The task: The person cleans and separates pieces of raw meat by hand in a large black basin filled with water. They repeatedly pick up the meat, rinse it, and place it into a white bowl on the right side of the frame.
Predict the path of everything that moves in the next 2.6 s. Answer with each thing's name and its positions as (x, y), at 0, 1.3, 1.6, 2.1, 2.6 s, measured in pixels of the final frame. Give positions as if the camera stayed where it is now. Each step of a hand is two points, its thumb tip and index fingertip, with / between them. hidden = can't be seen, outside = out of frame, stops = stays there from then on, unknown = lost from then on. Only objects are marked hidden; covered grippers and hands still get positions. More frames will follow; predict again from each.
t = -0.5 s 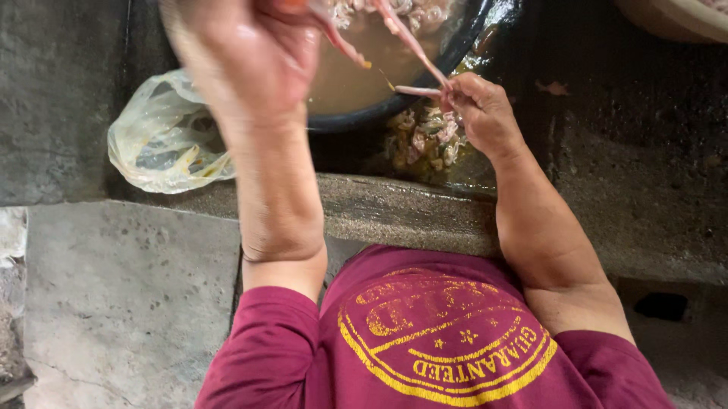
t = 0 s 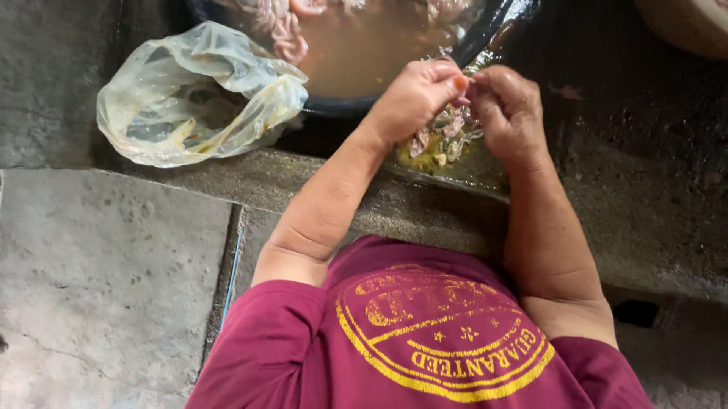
pink strand of raw intestine: (464, 91) (460, 71) (461, 59) (455, 54) (404, 72)
left hand: (463, 80)/(467, 94) (456, 49)/(468, 59) (463, 65)/(477, 57) (458, 59)/(469, 42) (386, 20)/(401, 22)
right hand: (477, 89)/(469, 87) (446, 94)/(444, 75) (449, 91)/(452, 63) (442, 89)/(438, 68) (428, 105)/(422, 101)

